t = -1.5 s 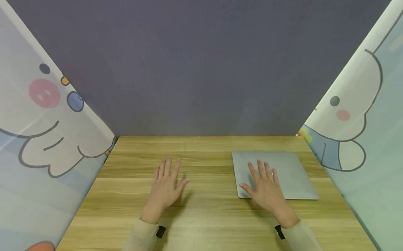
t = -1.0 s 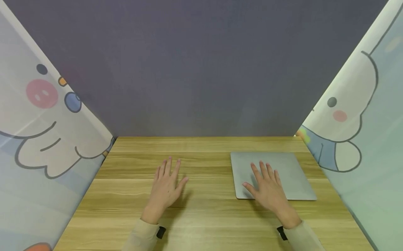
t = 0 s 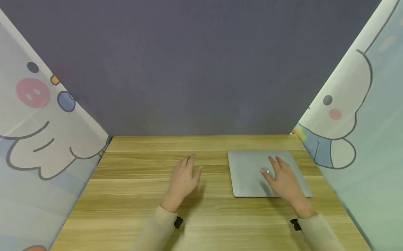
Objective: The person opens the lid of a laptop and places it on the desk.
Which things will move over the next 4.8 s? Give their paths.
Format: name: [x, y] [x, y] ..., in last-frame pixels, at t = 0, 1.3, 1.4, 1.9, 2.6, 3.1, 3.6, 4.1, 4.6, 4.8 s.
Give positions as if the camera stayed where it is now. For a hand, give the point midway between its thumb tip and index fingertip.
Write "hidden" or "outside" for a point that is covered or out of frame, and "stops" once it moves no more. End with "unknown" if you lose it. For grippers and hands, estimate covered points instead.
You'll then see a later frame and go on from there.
left hand: [197, 162] [223, 165] [225, 165] [231, 166] [237, 170] [237, 172] [234, 175] stops
right hand: [268, 166] [294, 161] [295, 162] [298, 164] [297, 168] [294, 170] [295, 172] [297, 173] [301, 175] [301, 175]

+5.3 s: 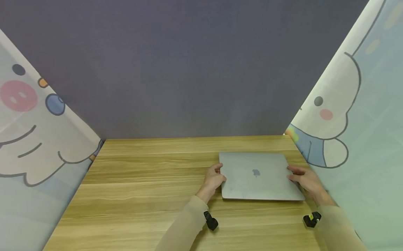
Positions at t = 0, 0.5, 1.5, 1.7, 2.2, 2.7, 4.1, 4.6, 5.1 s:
silver laptop: [258, 175] [252, 174] [236, 174] [232, 174] [223, 174] [214, 175] [207, 177] stops
left hand: [225, 175] [219, 174] [200, 174] [197, 175] [187, 176] [179, 176] [172, 177] stops
right hand: [292, 174] [286, 172] [270, 171] [266, 171] [256, 171] [248, 172] [238, 175] stops

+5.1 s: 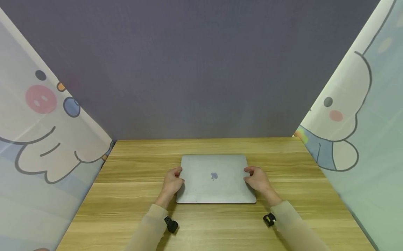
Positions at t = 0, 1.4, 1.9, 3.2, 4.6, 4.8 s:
left hand: [180, 178] [179, 179] [181, 186] [183, 194] [182, 194] unknown
right hand: [246, 178] [245, 180] [234, 187] [216, 200] stops

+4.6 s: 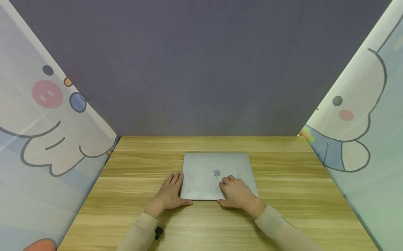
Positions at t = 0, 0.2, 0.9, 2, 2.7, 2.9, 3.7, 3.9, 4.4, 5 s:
right hand: [221, 199] [221, 199] [222, 200] [223, 200] [224, 199] [224, 198] [225, 195] [225, 193] [221, 186] [221, 174]

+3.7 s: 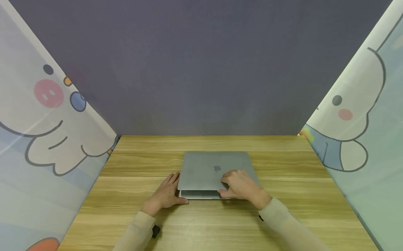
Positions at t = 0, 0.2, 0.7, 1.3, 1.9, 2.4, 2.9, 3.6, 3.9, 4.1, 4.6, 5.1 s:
silver laptop: [218, 174] [218, 174] [219, 174] [219, 173] [219, 173] [219, 173] [219, 173] [220, 173] [219, 173] [219, 172] [219, 168] [219, 166]
right hand: [225, 194] [225, 192] [221, 185] [221, 173] [220, 171] [221, 169] [223, 167] [226, 159] [225, 155] [225, 152] [225, 141] [224, 136]

